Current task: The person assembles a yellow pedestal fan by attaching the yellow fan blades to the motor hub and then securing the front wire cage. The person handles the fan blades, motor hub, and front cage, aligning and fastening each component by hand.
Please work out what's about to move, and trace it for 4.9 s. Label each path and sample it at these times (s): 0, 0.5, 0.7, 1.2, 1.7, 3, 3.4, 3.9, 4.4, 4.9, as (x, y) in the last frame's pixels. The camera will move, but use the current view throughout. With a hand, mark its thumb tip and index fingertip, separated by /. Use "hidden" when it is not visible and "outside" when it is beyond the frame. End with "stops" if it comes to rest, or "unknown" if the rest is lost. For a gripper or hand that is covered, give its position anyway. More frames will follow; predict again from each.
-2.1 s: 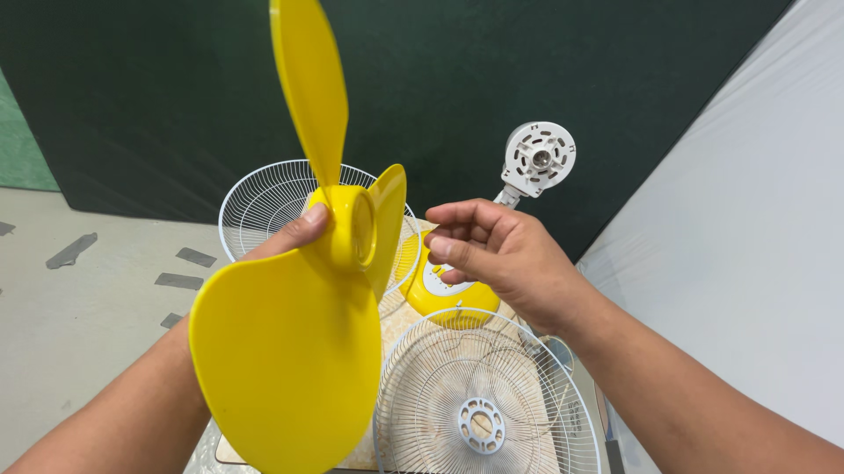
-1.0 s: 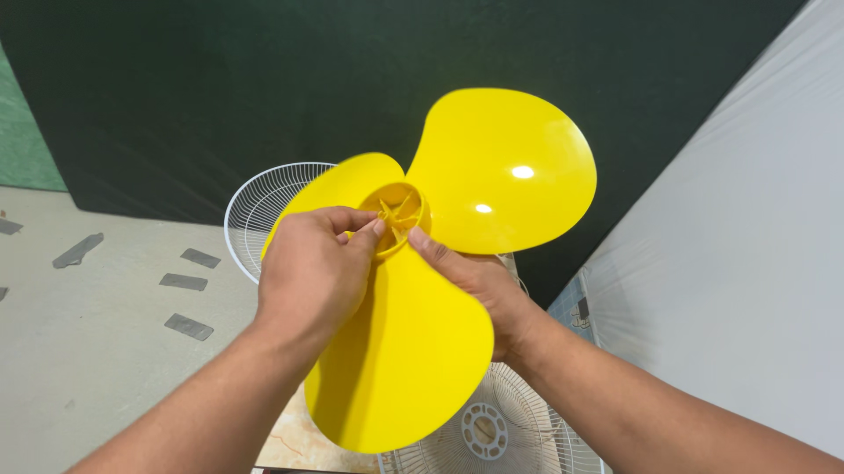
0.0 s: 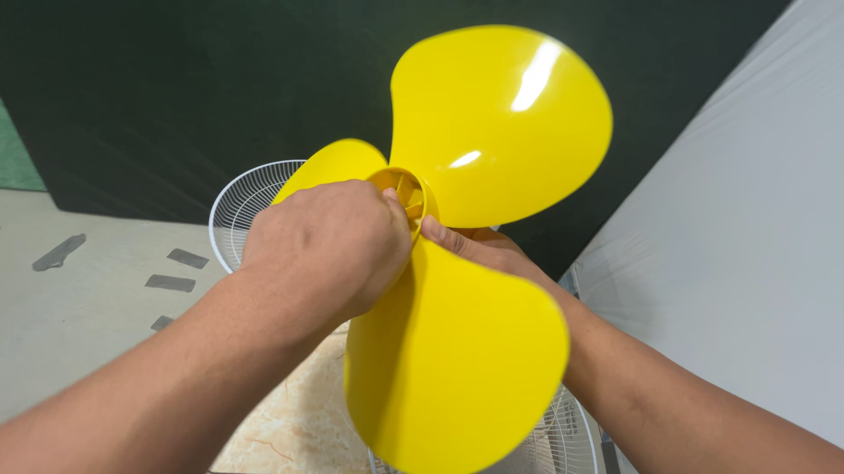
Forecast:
yellow three-blade fan propeller: (402, 207) (437, 209) (431, 203) (447, 161) (438, 148) (442, 154) (442, 156) (440, 153) (441, 161) (429, 165)
left hand: (396, 195)/(366, 246) (404, 202)/(372, 211) (404, 196)/(381, 178) (453, 247)/(436, 180) (453, 241)/(431, 164) (452, 220)/(406, 173) (455, 190)/(411, 155) (460, 186)/(417, 172) (454, 232)/(395, 175) (347, 248)/(382, 183)
right hand: (432, 216)/(397, 225) (466, 212)/(414, 218) (472, 209)/(420, 217) (498, 208)/(452, 214) (533, 217)/(491, 221) (552, 229)/(506, 236) (542, 228)/(494, 238) (534, 228)/(486, 240) (570, 221)/(515, 230) (531, 169)/(478, 185)

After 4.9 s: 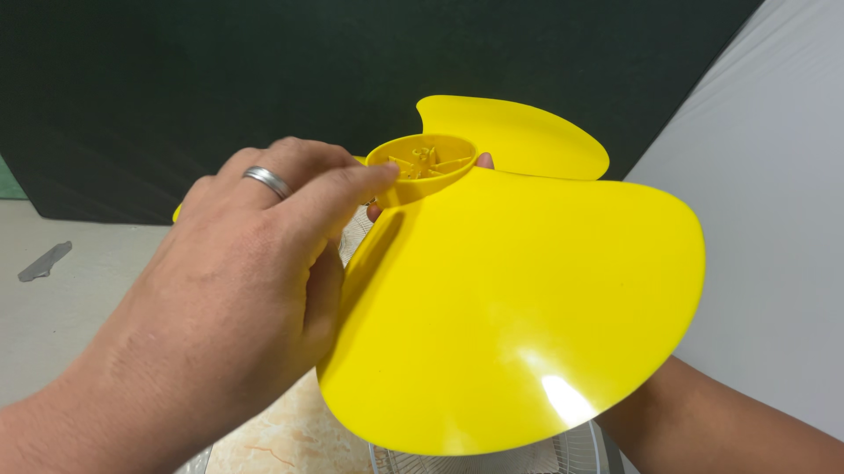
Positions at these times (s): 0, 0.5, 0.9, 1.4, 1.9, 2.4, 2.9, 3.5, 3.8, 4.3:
yellow three-blade fan propeller: (422, 165) (424, 178) (409, 190) (401, 223) (418, 224) (404, 219) (343, 260) (279, 315) (295, 307) (324, 256)
left hand: (335, 254)/(371, 185) (380, 309)/(378, 206) (349, 227)/(343, 207) (346, 242)/(341, 239) (365, 222)/(366, 224) (335, 194)/(345, 230) (258, 258)/(270, 277) (184, 323)/(198, 339) (213, 314)/(221, 326) (267, 261)/(272, 268)
right hand: (525, 167)/(472, 183) (550, 156)/(465, 176) (489, 170)/(398, 207) (458, 204)/(408, 242) (462, 220)/(428, 249) (441, 254)/(436, 256) (455, 239)/(483, 219) (403, 266)/(403, 253) (415, 264)/(412, 253) (429, 228)/(429, 213)

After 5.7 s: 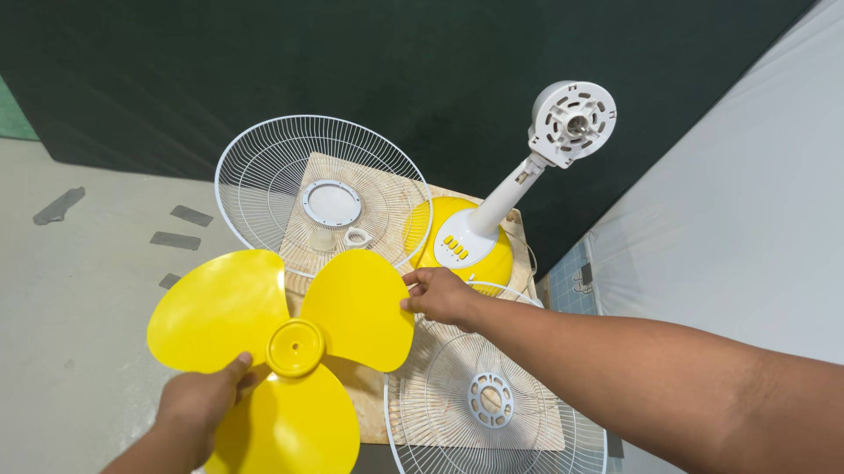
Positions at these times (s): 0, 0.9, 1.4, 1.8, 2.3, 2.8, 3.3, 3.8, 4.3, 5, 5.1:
yellow three-blade fan propeller: (295, 348) (297, 360) (296, 361) (300, 365) (307, 363) (310, 359) (321, 352) (309, 350) (317, 358) (326, 373) (330, 377)
white wire rear fan cage with clips: (491, 399) (491, 399) (491, 399) (491, 399) (491, 399) (491, 399) (491, 399) (511, 410) (556, 406) (633, 398) (635, 394)
left hand: (246, 360)/(246, 379) (265, 377)/(255, 397) (266, 380)/(256, 410) (276, 379)/(267, 404) (264, 404)/(249, 408) (283, 414)/(259, 392) (295, 404)/(270, 371) (297, 406)/(266, 367) (312, 407)/(275, 371) (324, 404)/(288, 377) (321, 416)/(312, 381)
right hand: (405, 306)/(404, 285) (393, 312)/(401, 285) (393, 314)/(402, 283) (395, 311)/(409, 282) (419, 342)/(432, 313) (469, 400)/(475, 378) (577, 458)/(613, 466) (585, 450)/(588, 454) (627, 450)/(624, 438) (708, 453)/(709, 448) (710, 451)/(709, 445)

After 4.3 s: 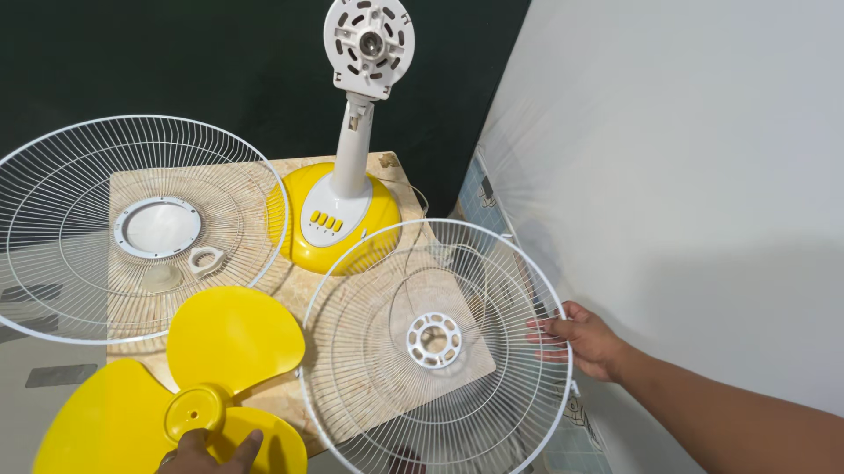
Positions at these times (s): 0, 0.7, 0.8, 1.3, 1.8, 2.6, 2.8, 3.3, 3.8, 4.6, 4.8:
yellow three-blade fan propeller: (194, 415) (221, 422) (226, 425) (193, 233) stops
white wire rear fan cage with clips: (434, 340) (485, 298) (482, 295) (461, 283) (425, 271) (352, 118) (352, 104) (334, 74) (311, 44) (337, 58) (342, 54)
left hand: (254, 444)/(200, 431) (269, 432)/(223, 426) (272, 444)/(250, 416) (246, 325)/(261, 337) (239, 285)/(257, 298) (49, 90)/(95, 117) (49, 58)/(93, 86) (38, 17)/(66, 47) outside/(17, 5) outside/(99, 13) outside/(106, 9)
right hand: (547, 324)/(544, 314) (607, 293)/(608, 287) (606, 291)/(606, 286) (592, 288)/(597, 284) (566, 273)/(558, 246) (498, 158)/(504, 136) (497, 152)/(504, 131) (473, 116)/(490, 95) (458, 87)/(474, 68) (467, 109)/(481, 94) (473, 104)/(486, 88)

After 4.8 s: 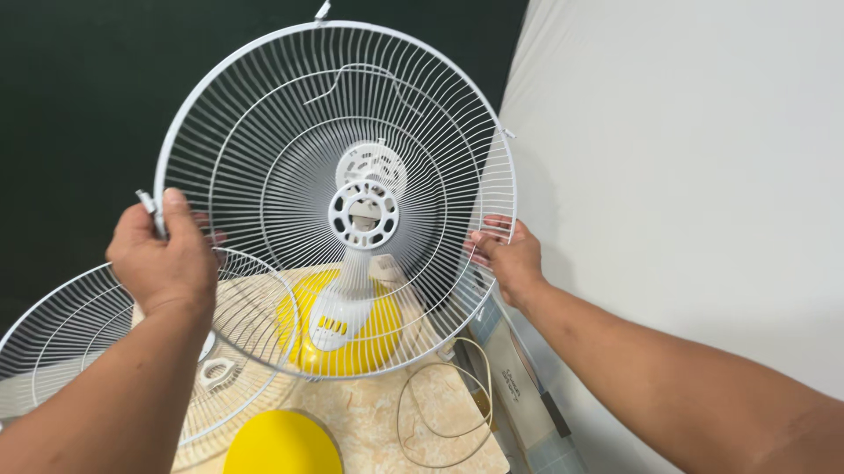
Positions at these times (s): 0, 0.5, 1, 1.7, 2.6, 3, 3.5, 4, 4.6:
white wire rear fan cage with clips: (364, 215) (372, 196) stops
left hand: (174, 193)/(184, 209) (194, 173)/(201, 190) (211, 180)/(207, 186) (214, 183)/(215, 181) (213, 175)/(213, 177) (212, 171)/(214, 172) (209, 171)/(210, 174) (215, 174)/(204, 177) (218, 178)/(204, 183)
right hand: (476, 235)/(486, 221) (482, 222)/(493, 207) (484, 218)/(494, 203) (484, 221)/(495, 207) (480, 215)/(492, 202) (478, 218)/(491, 205) (477, 220)/(488, 209) stops

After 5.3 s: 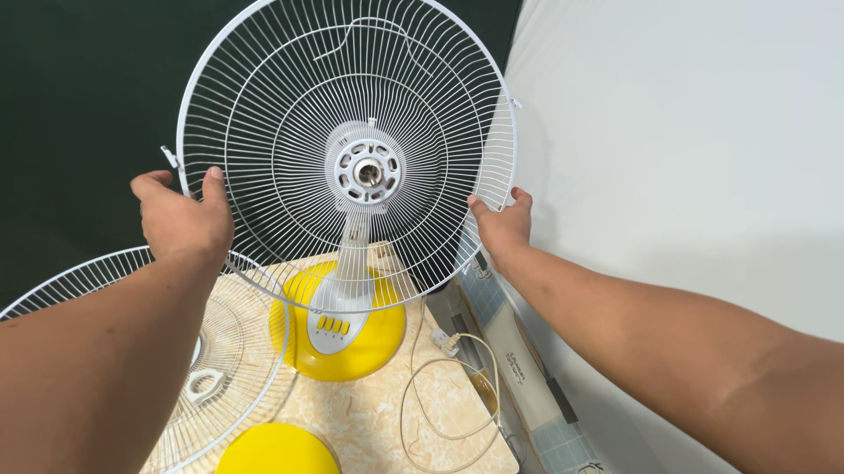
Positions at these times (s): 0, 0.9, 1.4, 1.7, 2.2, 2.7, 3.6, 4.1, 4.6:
white wire rear fan cage with clips: (368, 172) (347, 158) stops
white plastic locking ring nut: (204, 384) (204, 384) (226, 343) (229, 338) (236, 324) (250, 297) (215, 354) (195, 337) (208, 278)
left hand: (214, 177)/(163, 183) (203, 351)/(187, 353) (195, 387)/(171, 383) (223, 398)/(198, 393) (242, 381)/(209, 368) (304, 337)/(258, 343) (318, 358)/(265, 345) (313, 346)/(252, 336) (329, 290)/(273, 272)
right hand: (472, 202)/(518, 191) (470, 218)/(522, 214) (443, 303)/(465, 287) (417, 291)/(430, 277) (397, 270)/(400, 261) (399, 251)/(403, 241) (392, 250)/(398, 242) (377, 256)/(380, 247) (364, 236)/(366, 232)

